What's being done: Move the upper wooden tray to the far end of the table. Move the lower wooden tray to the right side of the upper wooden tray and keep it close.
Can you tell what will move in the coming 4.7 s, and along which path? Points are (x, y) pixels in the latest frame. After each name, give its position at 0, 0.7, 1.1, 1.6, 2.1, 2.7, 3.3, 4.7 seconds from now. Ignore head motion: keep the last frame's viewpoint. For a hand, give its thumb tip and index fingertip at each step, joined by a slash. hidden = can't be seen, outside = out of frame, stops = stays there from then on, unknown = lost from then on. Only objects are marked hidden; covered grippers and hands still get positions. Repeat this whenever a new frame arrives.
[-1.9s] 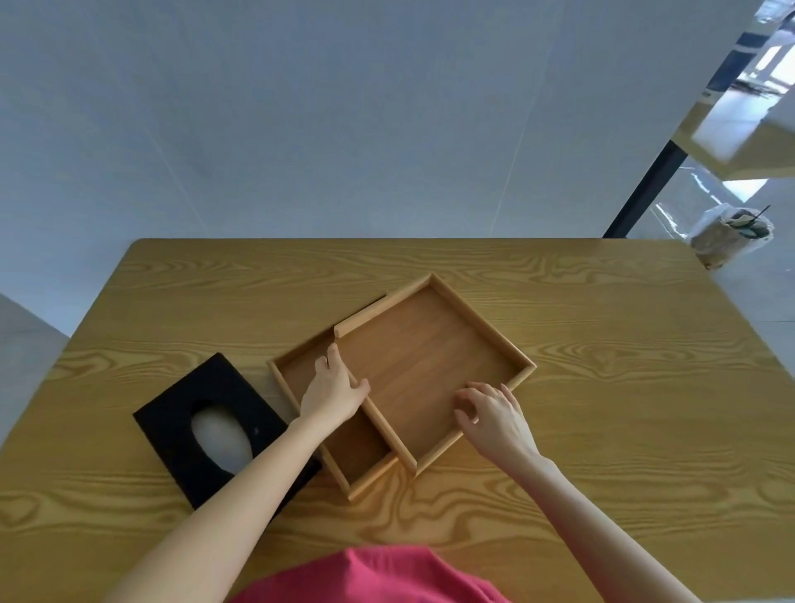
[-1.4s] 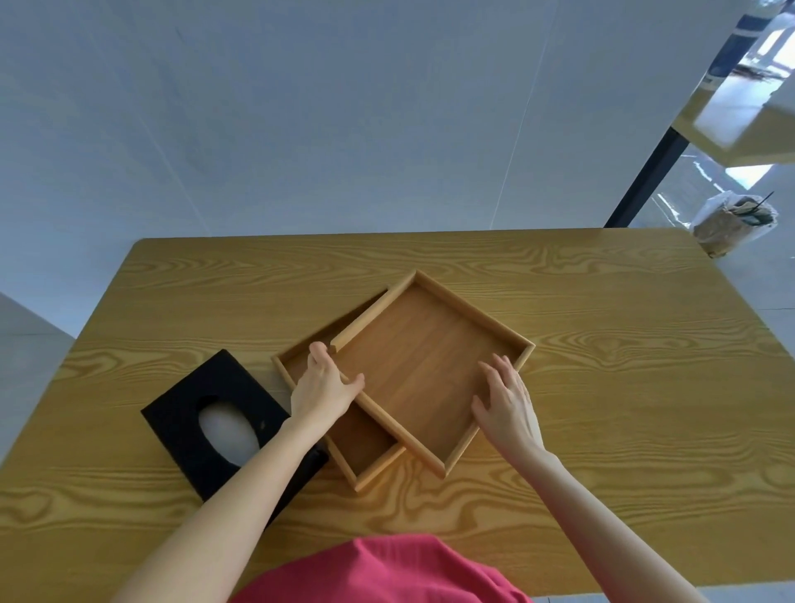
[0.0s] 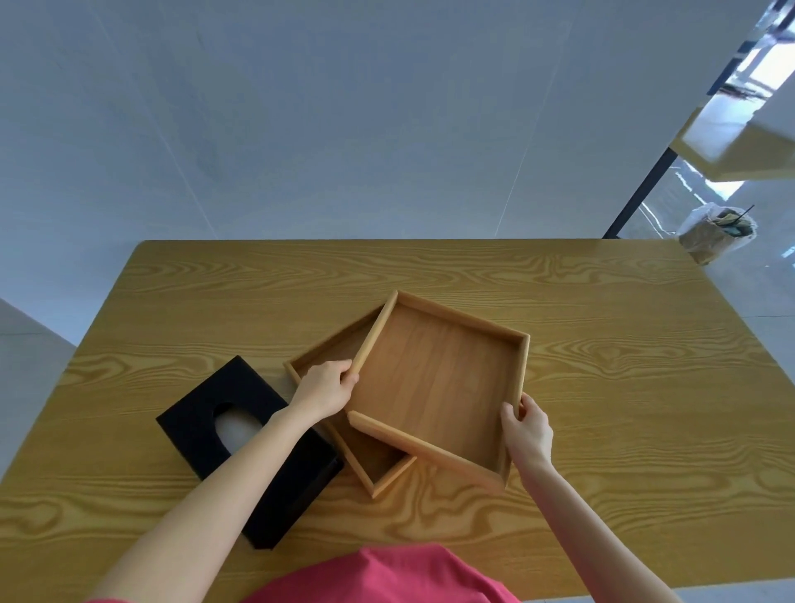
square wooden tray: (441, 385) (337, 301) (299, 266) (279, 257) (287, 281) (300, 276) stops
square wooden tray: (360, 416) (360, 416) (360, 416) (360, 416) (360, 416) (360, 416) (360, 416) (420, 375)
left hand: (355, 369)/(349, 354) (258, 309)/(250, 299) (227, 285)/(219, 279) (213, 284)/(203, 278) (223, 299)/(215, 294) (238, 292)/(229, 287) (279, 301)/(278, 287) (346, 357)/(341, 347)
right hand: (506, 401)/(502, 393) (405, 307)/(401, 300) (358, 266)/(371, 255) (337, 259)/(351, 246) (342, 279)/(355, 267) (352, 274)/(366, 260) (377, 303)/(383, 277) (456, 311)/(442, 296)

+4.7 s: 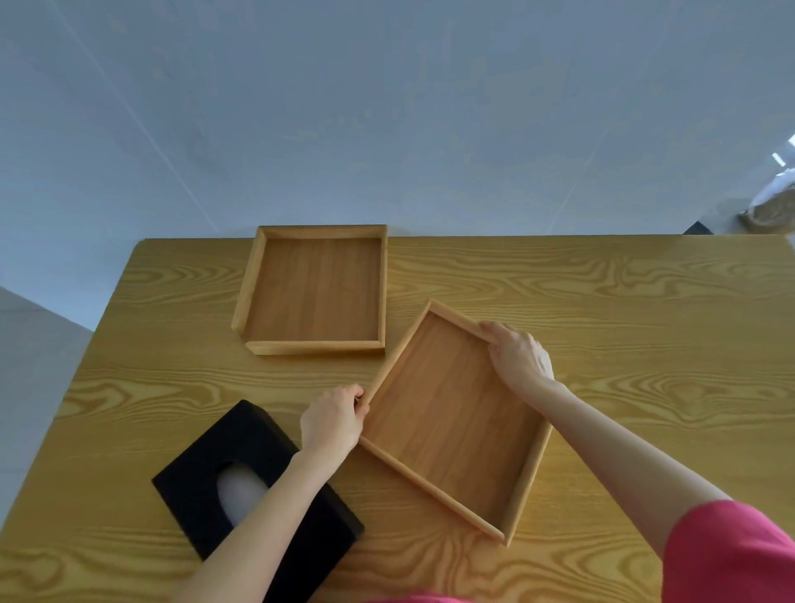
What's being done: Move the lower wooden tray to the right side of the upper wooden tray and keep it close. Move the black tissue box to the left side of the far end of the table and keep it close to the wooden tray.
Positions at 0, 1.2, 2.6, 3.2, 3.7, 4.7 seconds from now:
square wooden tray: (453, 416) (483, 404) (477, 326) (459, 289) stops
black tissue box: (252, 500) (252, 500) (252, 500) (252, 500) (252, 500) (266, 512)
left hand: (367, 396)/(362, 381) (427, 428)/(409, 423) (437, 387)/(448, 365) (424, 354)/(431, 323) (428, 357)/(429, 317) (265, 440)/(250, 389)
right hand: (500, 340)/(482, 318) (582, 377)/(565, 355) (495, 391)/(488, 377) (473, 347)/(463, 336) (470, 348)/(457, 327) (313, 482)/(333, 430)

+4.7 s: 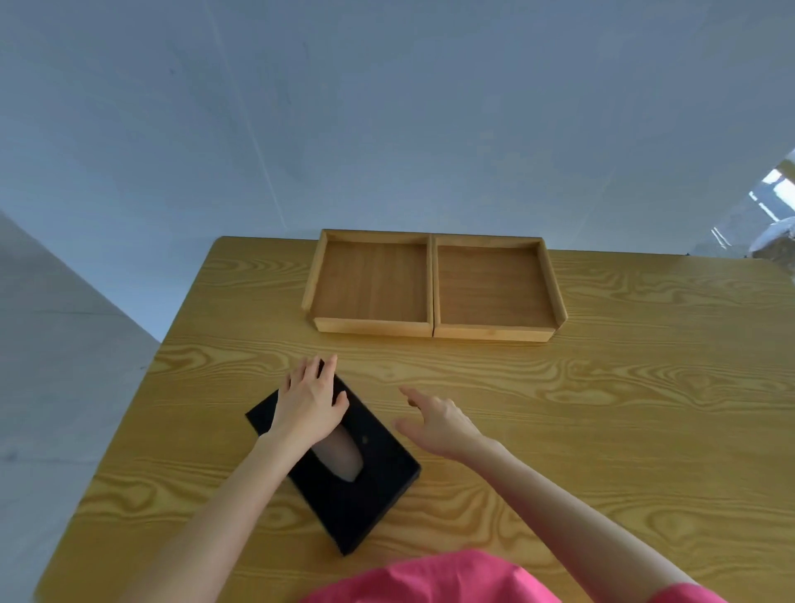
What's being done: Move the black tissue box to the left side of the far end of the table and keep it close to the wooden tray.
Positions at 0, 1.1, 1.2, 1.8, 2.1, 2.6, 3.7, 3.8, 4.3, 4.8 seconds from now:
black tissue box: (335, 454) (328, 409) (328, 409) (329, 408) (329, 407) (312, 393) (251, 273) (251, 272) (252, 270) (254, 262)
left hand: (343, 387)/(329, 346) (275, 389)/(250, 348) (274, 389)/(249, 348) (273, 400)/(243, 365) (262, 413)/(252, 388) (240, 398)/(239, 379) (187, 261)/(193, 254) (187, 259)/(194, 250) (216, 270)/(196, 247) (242, 279)/(224, 249)
right hand: (387, 418)/(397, 384) (330, 383)/(327, 350) (330, 383)/(328, 350) (357, 411)/(393, 368) (357, 415)/(386, 384) (341, 388)/(364, 362) (271, 255)/(299, 240) (272, 257)/(302, 240) (265, 268)/(285, 230) (273, 278)/(274, 240)

